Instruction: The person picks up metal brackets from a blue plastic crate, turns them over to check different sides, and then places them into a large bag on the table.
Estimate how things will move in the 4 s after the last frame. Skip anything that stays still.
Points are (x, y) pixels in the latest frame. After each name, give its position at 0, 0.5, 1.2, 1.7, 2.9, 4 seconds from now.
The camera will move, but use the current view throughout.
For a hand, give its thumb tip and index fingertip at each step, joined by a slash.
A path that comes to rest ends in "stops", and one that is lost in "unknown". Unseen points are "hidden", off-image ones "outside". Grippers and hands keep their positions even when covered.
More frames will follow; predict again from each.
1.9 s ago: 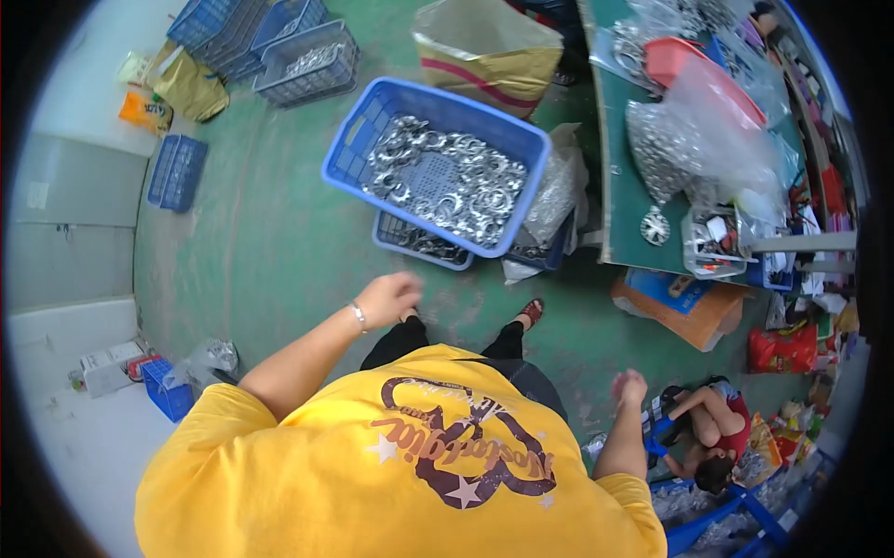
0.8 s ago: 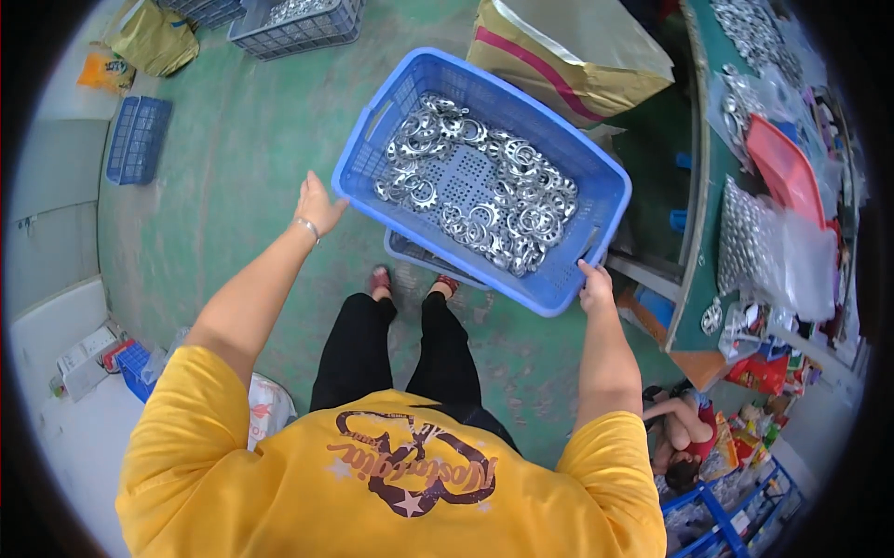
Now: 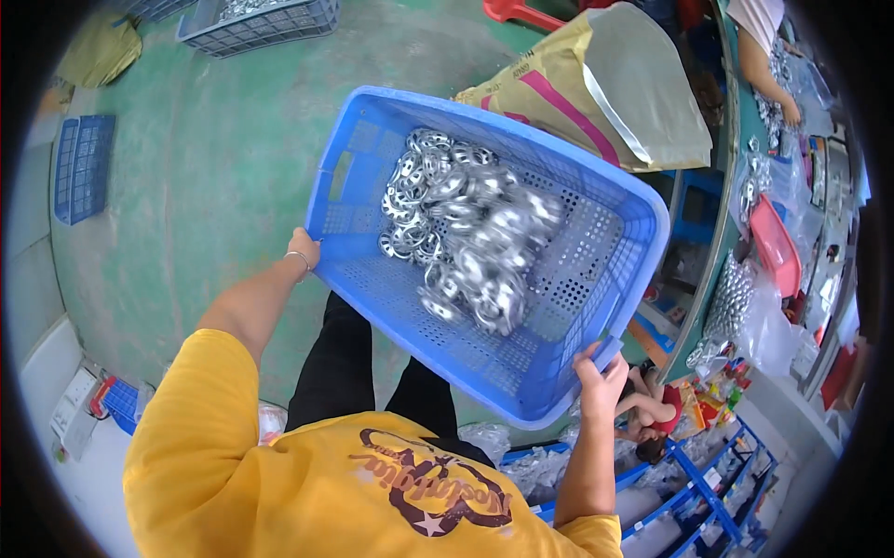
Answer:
blue plastic crate: (485, 251) (428, 250) (491, 240) (504, 246) (512, 250) (512, 250)
silver ring-shaped metal bracket: hidden hidden hidden hidden (497, 269) (555, 373)
left hand: (313, 243)/(304, 236) (267, 258)/(264, 253) (367, 312)/(352, 312) (385, 306)/(375, 308) (440, 317)/(439, 302) (554, 366)/(566, 327)
right hand: (579, 353)/(588, 354) (520, 318)/(540, 317) (598, 275)/(612, 263) (486, 283)/(484, 279) (495, 274)/(497, 263) (563, 382)/(591, 356)

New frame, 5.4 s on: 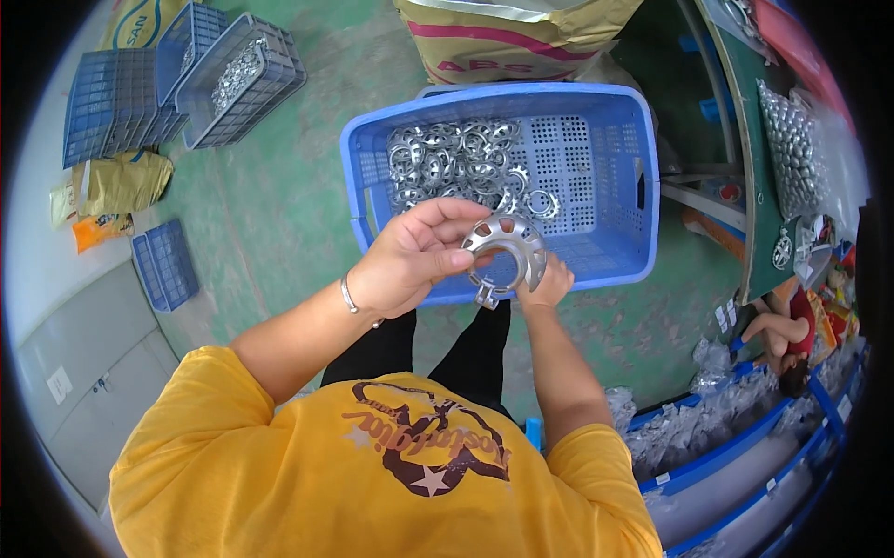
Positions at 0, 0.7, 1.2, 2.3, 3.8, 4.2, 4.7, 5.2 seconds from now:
silver ring-shaped metal bracket: (542, 204) (542, 204) (541, 209) (490, 179) hidden hidden hidden hidden
silver ring-shaped metal bracket: hidden hidden hidden hidden hidden hidden (472, 180) (503, 176)
left hand: (472, 253)/(485, 210) (481, 15)/(486, 10) (447, 231)/(454, 219) (469, 182)/(480, 148) outside (432, 182)/(440, 154) (457, 186)/(463, 158) (481, 181)/(494, 150)
right hand: (533, 261)/(536, 259) (530, 262)/(534, 259) (548, 214)/(559, 213) (509, 196)/(513, 167) (527, 182)/(527, 159) (529, 181)/(534, 158) (503, 181)/(498, 144) (517, 174)/(508, 157)

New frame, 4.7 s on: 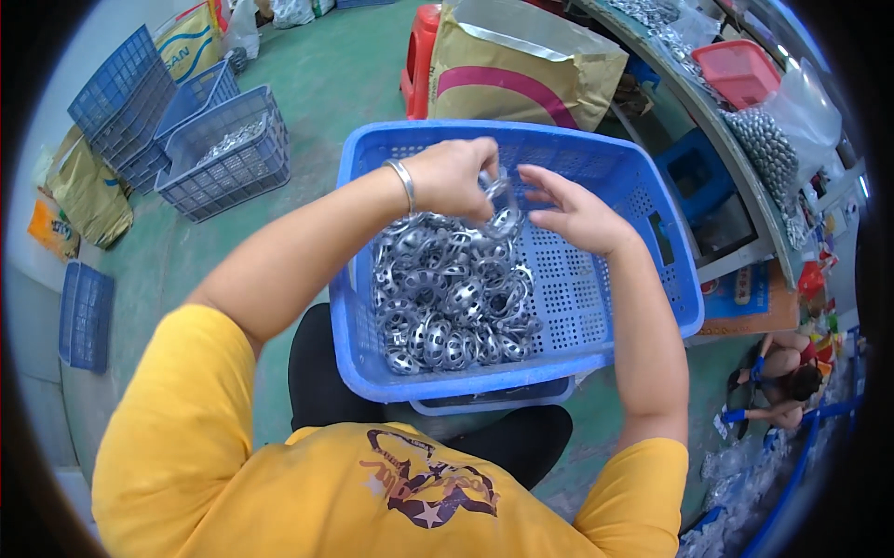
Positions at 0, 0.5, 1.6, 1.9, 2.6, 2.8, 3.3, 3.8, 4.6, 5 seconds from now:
silver ring-shaped metal bracket: (497, 204) (543, 181) (542, 145) (537, 150) hidden hidden hidden hidden hidden hidden
silver ring-shaped metal bracket: hidden hidden hidden hidden hidden hidden (476, 169) (517, 191) stops
left hand: (479, 210)/(488, 177) (521, 181)/(526, 163) (518, 177)/(522, 131) (515, 166)/(519, 148) (490, 12)/(494, 18) (520, 76)/(508, 77) (477, 184)/(479, 167) (502, 140)/(526, 169) (505, 144)/(516, 185) (504, 143)/(506, 195)
right hand: (531, 213)/(523, 172) (567, 162)/(548, 160) (553, 188)/(567, 129) (549, 187)/(556, 141) (545, 180)/(547, 164) (555, 177)/(555, 163) (530, 209)/(529, 177) (546, 176)/(536, 194) (548, 179)/(538, 182) (547, 180)/(538, 195)

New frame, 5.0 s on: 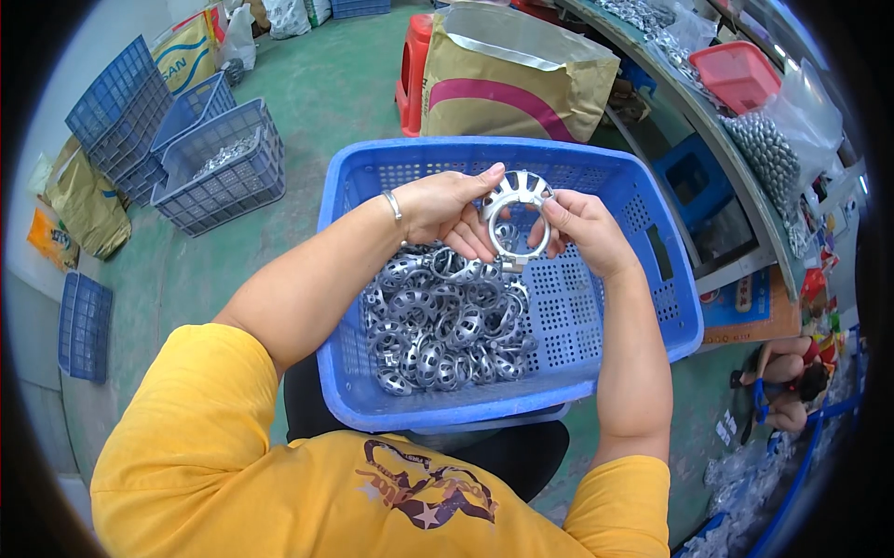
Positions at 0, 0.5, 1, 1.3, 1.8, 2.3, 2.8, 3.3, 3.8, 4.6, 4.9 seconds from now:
silver ring-shaped metal bracket: (517, 216) (518, 180) (540, 166) (542, 182) (547, 184) (562, 220) (543, 178) (545, 179) (557, 206) (562, 215) (557, 192)
left hand: (499, 163)/(502, 217) (503, 183)/(498, 169) (507, 195)/(516, 150) (508, 202)/(521, 160) (515, 201)/(520, 160) (515, 215)/(534, 194) (521, 208)/(512, 170) (518, 199)/(513, 164) (509, 202)/(525, 180) (521, 220)/(543, 177) (523, 216)/(533, 163)
right hand: (544, 201)/(535, 216) (539, 222)/(541, 173) (545, 206)/(565, 155) (548, 206)/(565, 165) (544, 204)/(563, 164) (553, 187)/(558, 171) (548, 198)/(539, 181) (543, 196)/(547, 162) (548, 198)/(540, 186) (551, 189)/(541, 191) (546, 200)/(538, 189)

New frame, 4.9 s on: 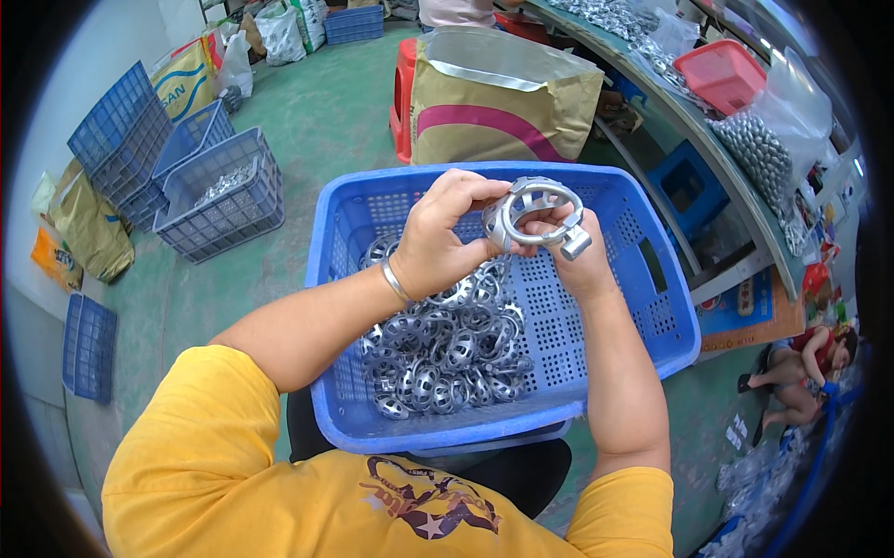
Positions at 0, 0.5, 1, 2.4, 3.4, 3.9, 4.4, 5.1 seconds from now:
silver ring-shaped metal bracket: (538, 216) (539, 233) (546, 246) (574, 187) (710, 188) (698, 217) (757, 354) (734, 511)
left hand: (504, 242)/(510, 190) (501, 240)/(515, 199) (502, 254)/(523, 214) (441, 338)/(435, 321) (446, 352)/(435, 331) stops
right hand: (528, 225)/(520, 214) (534, 232)/(520, 210) (529, 219)/(522, 224) (554, 211)/(591, 169) (673, 189)/(707, 192) (684, 204)/(686, 210) (737, 349)/(752, 363) (717, 513)/(731, 525)

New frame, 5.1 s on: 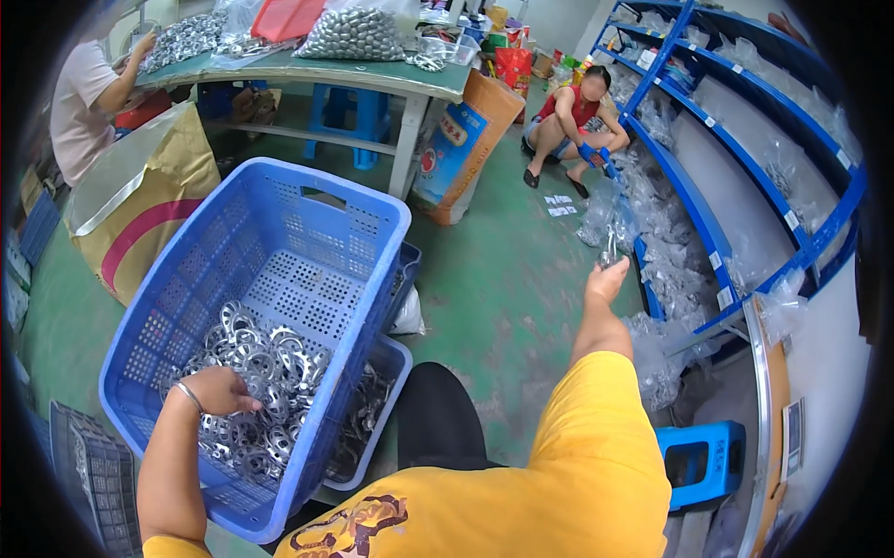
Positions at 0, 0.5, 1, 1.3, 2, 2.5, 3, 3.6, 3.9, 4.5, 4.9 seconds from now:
silver ring-shaped metal bracket: (612, 248) (613, 248) (623, 240) (615, 233) (592, 247) (570, 243) (557, 226) (556, 230) (551, 231) (589, 223) (635, 189)
left hand: (259, 408)/(242, 403) (256, 409)/(241, 404) (256, 407)/(238, 403) (255, 407)/(239, 402) (257, 407)/(241, 403) (254, 408)/(239, 404) (256, 407)/(240, 403) (254, 408)/(238, 404) (253, 406)/(238, 407) (258, 428)/(248, 423) (505, 212)/(502, 220)
right hand: (600, 264)/(624, 256) (601, 260)/(628, 253) (606, 244)/(635, 255) (602, 236)/(627, 244) (585, 249)/(585, 253) (575, 248)/(565, 244) (565, 234)/(555, 227) (571, 226)/(551, 225) (551, 231)/(544, 235) (600, 231)/(585, 224) (653, 202)/(631, 200)

